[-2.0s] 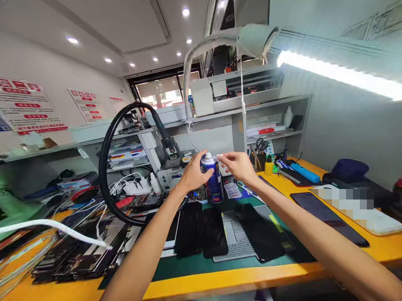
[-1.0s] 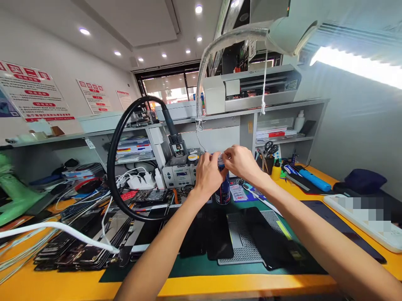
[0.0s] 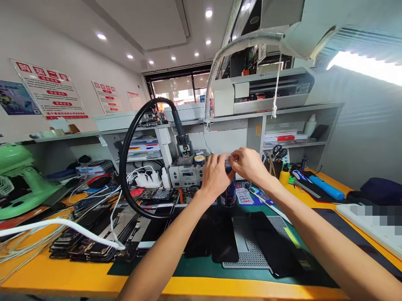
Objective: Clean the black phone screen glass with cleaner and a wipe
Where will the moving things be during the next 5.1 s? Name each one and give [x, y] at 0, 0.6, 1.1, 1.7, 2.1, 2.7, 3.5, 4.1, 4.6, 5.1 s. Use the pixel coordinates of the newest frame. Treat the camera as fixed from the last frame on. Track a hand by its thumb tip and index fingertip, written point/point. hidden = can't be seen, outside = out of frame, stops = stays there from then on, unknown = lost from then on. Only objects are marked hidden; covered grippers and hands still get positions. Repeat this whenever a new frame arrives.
small white wipe: hidden hidden hidden hidden hidden hidden [265, 189] [261, 206] [263, 201] [260, 193]
black phone screen glass: [273, 243] [273, 243] [273, 243] [273, 243] [273, 243] [273, 243] [273, 243] [276, 242] [274, 232] [264, 227]
left hand: [235, 167]/[228, 156] [234, 166]/[228, 156] [234, 166]/[228, 156] [234, 166]/[228, 157] [233, 166]/[228, 157] [234, 166]/[227, 156] [262, 235]/[257, 228] [272, 243]/[255, 211] [266, 221]/[245, 201] [247, 196]/[278, 214]
right hand: [229, 159]/[233, 159] [229, 161]/[233, 158] [229, 161]/[232, 157] [229, 161]/[232, 157] [229, 161]/[232, 158] [228, 160]/[230, 156] [264, 190]/[263, 191] [259, 204]/[257, 205] [260, 199]/[262, 202] [261, 193]/[258, 196]

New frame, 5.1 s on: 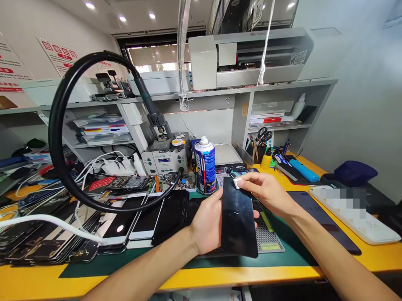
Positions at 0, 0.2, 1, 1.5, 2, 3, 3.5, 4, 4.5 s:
small white wipe: [237, 182] [235, 181] [224, 181] [225, 190] [222, 198] [235, 187] [227, 184] [236, 190] [225, 183]
black phone screen glass: [239, 218] [227, 216] [219, 216] [221, 219] [222, 222] [223, 224] [222, 223] [222, 223] [225, 226]
left hand: [223, 186]/[254, 204] [216, 184]/[251, 219] [208, 187]/[239, 221] [210, 190]/[240, 225] [211, 191]/[241, 228] [210, 193]/[242, 233] [210, 192]/[242, 231] [211, 192]/[242, 230] [213, 194]/[244, 233]
right hand: [238, 182]/[236, 185] [235, 181]/[233, 178] [221, 181]/[221, 189] [223, 189]/[223, 192] [223, 197]/[222, 191] [235, 186]/[226, 189] [227, 185]/[228, 191] [236, 192]/[224, 187] [225, 183]/[232, 192]

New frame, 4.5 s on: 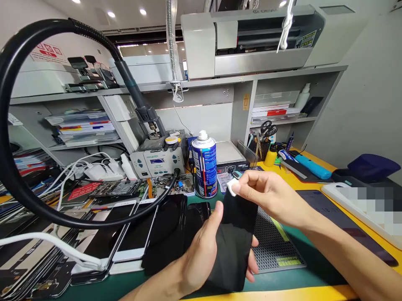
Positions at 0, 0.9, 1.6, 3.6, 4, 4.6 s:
black phone screen glass: [233, 241] [237, 234] [237, 235] hidden [239, 232] [238, 229]
right hand: [232, 187]/[241, 198] [242, 187]/[231, 191] [234, 191]/[234, 196] [234, 191]/[239, 201] [230, 192]/[237, 203] [233, 184]/[238, 202]

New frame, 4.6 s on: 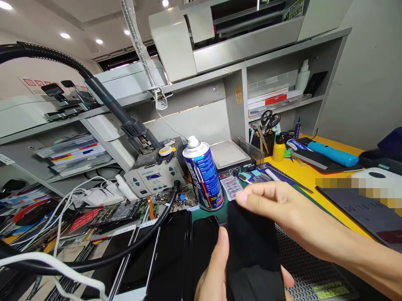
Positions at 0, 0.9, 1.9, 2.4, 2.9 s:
small white wipe: hidden [258, 223] [257, 210] hidden hidden
black phone screen glass: [254, 257] [219, 223] [208, 257] [228, 262] [227, 261]
left hand: [213, 224]/[292, 287] [226, 231]/[199, 202] [188, 230]/[227, 207] [203, 228]/[262, 248] [198, 228]/[261, 247]
right hand: [236, 200]/[247, 222] [258, 200]/[251, 226] [248, 202]/[247, 218] [235, 218]/[255, 235] [237, 217]/[256, 237]

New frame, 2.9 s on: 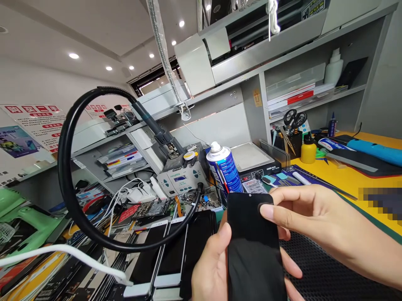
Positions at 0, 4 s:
black phone screen glass: [254, 251] [207, 234]
black hot air gun with hose: [155, 128] [91, 142]
left hand: [227, 220]/[288, 243] [190, 197]/[211, 193]

